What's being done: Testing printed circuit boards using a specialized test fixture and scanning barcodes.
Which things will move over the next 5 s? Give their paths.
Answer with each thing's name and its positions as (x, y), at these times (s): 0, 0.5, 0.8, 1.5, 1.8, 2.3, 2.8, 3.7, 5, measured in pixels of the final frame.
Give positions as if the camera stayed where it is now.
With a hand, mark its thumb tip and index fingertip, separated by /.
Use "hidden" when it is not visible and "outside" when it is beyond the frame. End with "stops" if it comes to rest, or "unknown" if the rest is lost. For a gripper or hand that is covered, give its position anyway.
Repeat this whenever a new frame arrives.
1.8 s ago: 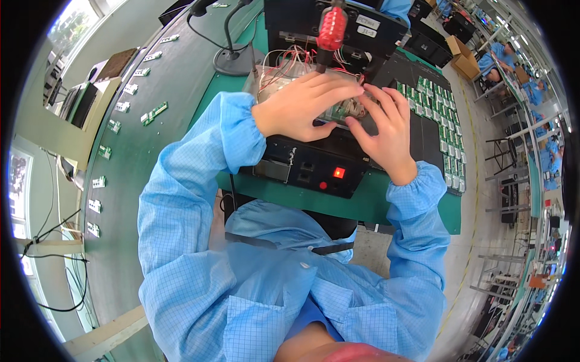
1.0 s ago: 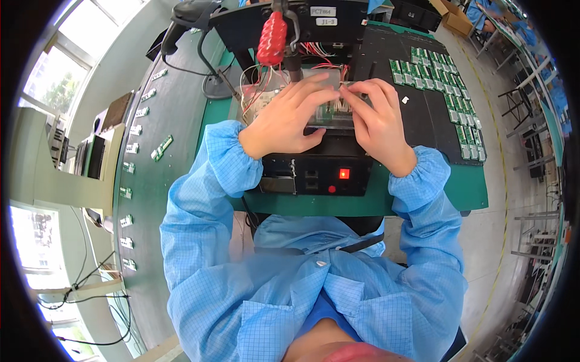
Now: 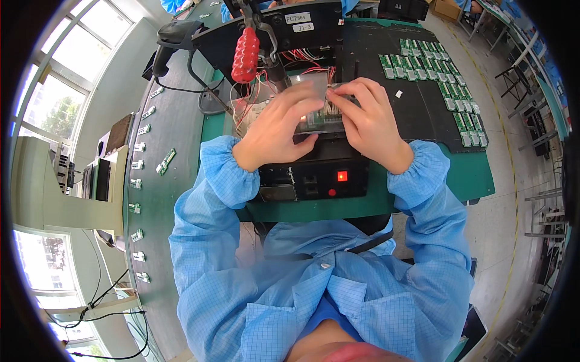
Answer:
red-handled clamp lever: (246, 56) (246, 56) (243, 53) hidden hidden hidden hidden hidden outside
clear acrylic fixture press plate: (290, 105) (290, 105) (295, 106) (285, 92) stops
green circuit board: (320, 119) (320, 119) (320, 119) (320, 119) (319, 115) (242, 197) (214, 73) (215, 42) (214, 49)
green circuit board: (387, 67) (387, 67) (387, 67) (387, 67) (385, 63) (396, 120) (349, 159) (312, 118) (306, 138)
left hand: (313, 135)/(320, 99) (300, 127)/(286, 104) (270, 35)/(248, 31) (330, 161)/(328, 149) (320, 120)/(310, 105) (248, 178)/(239, 178) (217, 66)/(223, 64) (228, 37)/(230, 37) (222, 39)/(226, 36)

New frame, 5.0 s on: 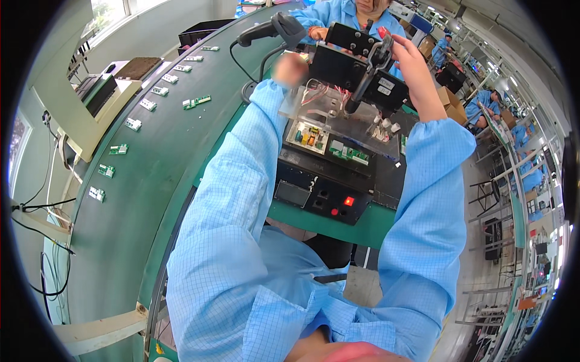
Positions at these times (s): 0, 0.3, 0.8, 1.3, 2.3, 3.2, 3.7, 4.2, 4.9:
red-handled clamp lever: (383, 33) (386, 29) (370, 97) (370, 89) stops
clear acrylic fixture press plate: (343, 120) (344, 121) (330, 135) stops
green circuit board: (300, 57) (279, 80) (154, 155) (193, 150) stops
left hand: (295, 53)/(298, 53) (278, 78)/(281, 82) (153, 159)/(150, 149) (278, 141)/(291, 117) (350, 165)/(367, 121) (349, 165)/(367, 119) (348, 163)/(367, 119) (346, 162)/(364, 118) (345, 165)/(365, 123)
right hand: (393, 38)/(391, 35) (386, 18)/(378, 22) (345, 83)/(353, 84) (372, 147)/(380, 125) (358, 162)/(376, 129) (355, 169)/(374, 131) (357, 174)/(375, 132) (355, 175)/(375, 131) (357, 172)/(388, 132)

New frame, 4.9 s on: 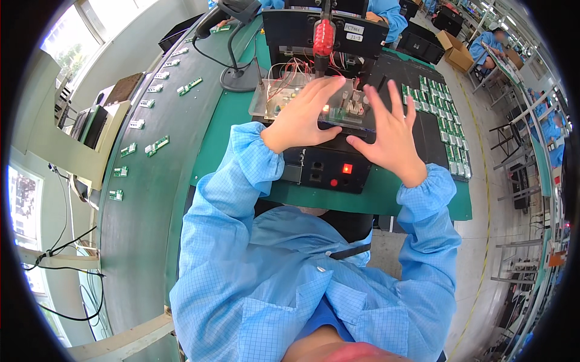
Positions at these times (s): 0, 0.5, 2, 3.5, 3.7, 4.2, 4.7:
red-handled clamp lever: (324, 38) (324, 38) (324, 38) (324, 38) (324, 38) outside hidden
clear acrylic fixture press plate: (313, 102) (313, 102) (313, 102) (313, 102) (313, 102) (316, 97) (318, 85)
left hand: (336, 129)/(343, 79) (337, 132)/(349, 86) (323, 116)/(325, 86) (312, 112)/(313, 82) (311, 108)/(310, 79) outside outside
right hand: (352, 134)/(374, 83) (341, 135)/(360, 85) (326, 126)/(345, 92) (328, 127)/(346, 93) (327, 127)/(344, 91) (402, 100)/(405, 94) (390, 113)/(387, 111)

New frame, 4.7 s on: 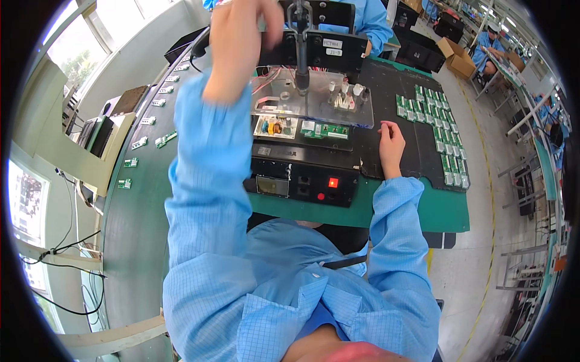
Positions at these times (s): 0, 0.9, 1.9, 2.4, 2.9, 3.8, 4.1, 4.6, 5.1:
green circuit board: (325, 130) (299, 177) (244, 63) (235, 57) (240, 57) (193, 106) (167, 161) (156, 158) (156, 158)
green circuit board: (401, 106) (401, 106) (401, 106) (401, 106) (401, 106) (401, 106) (401, 102) (388, 136) (318, 141)
left hand: (279, 13)/(282, 18) (292, 170)/(283, 165) (243, 52)/(251, 54) (244, 49)/(251, 50) (246, 50)/(252, 51) (198, 114)/(201, 106) (164, 160)/(166, 148) (180, 148)/(177, 138) (195, 150)/(195, 143)
right hand: (383, 124)/(381, 123) (376, 128)/(375, 125) (373, 130)/(372, 131) (372, 130)/(374, 135) (370, 130)/(371, 133) (372, 132)/(372, 129) (398, 116)/(397, 105) (395, 142)/(387, 135) (327, 148)/(322, 135)

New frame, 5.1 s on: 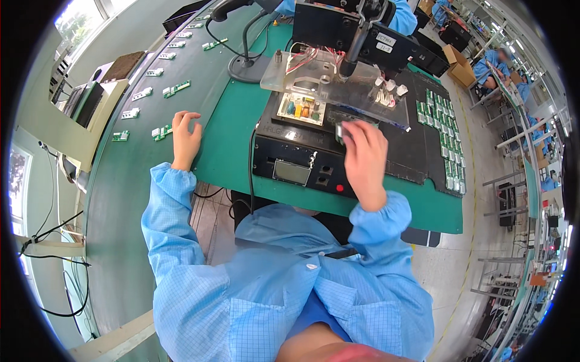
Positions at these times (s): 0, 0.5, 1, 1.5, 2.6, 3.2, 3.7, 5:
red-handled clamp lever: hidden hidden hidden hidden (360, 26) (364, 45) stops
clear acrylic fixture press plate: (337, 88) (337, 88) (337, 88) (337, 88) (341, 105) (330, 104) stops
green circuit board: (348, 132) (339, 117) (343, 115) (348, 120) (353, 120) stops
left hand: (197, 124)/(197, 117) (195, 118)/(197, 110) outside outside (358, 28)/(373, 9) (348, 131)/(363, 97) (347, 132)/(364, 99) (350, 142)/(363, 99)
right hand: (350, 139)/(348, 126) (334, 114)/(336, 107) (333, 122)/(341, 108) (331, 137)/(349, 118) (353, 180)/(355, 176) (375, 109)/(376, 101) (371, 108)/(373, 106) (372, 106)/(374, 106)

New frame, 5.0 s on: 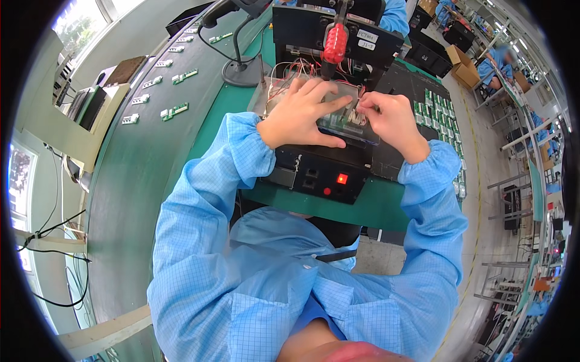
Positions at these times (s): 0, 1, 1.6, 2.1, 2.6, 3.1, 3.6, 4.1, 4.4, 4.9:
red-handled clamp lever: (335, 43) (335, 43) (335, 43) (335, 43) (335, 43) (330, 38) (322, 36) (331, 44) stops
clear acrylic fixture press plate: (317, 109) (317, 109) (317, 109) (317, 109) (317, 109) (329, 102) (330, 102) (317, 107) stops
left hand: (338, 145)/(350, 100) (337, 139)/(352, 103) (336, 139)/(351, 101) (336, 139)/(349, 102) (330, 137)/(342, 100) (349, 22)/(331, 21) (344, 27)/(335, 28) (335, 132)/(345, 99) (337, 138)/(351, 103) (336, 137)/(349, 103)
right hand: (361, 108)/(362, 107) (359, 109)/(361, 108) (362, 115)/(365, 108) (366, 112)/(368, 102) (355, 109)/(359, 104) (394, 117)/(394, 117) (396, 116)/(394, 117) (387, 118)/(391, 110) (360, 115)/(365, 104) (355, 112)/(359, 109)

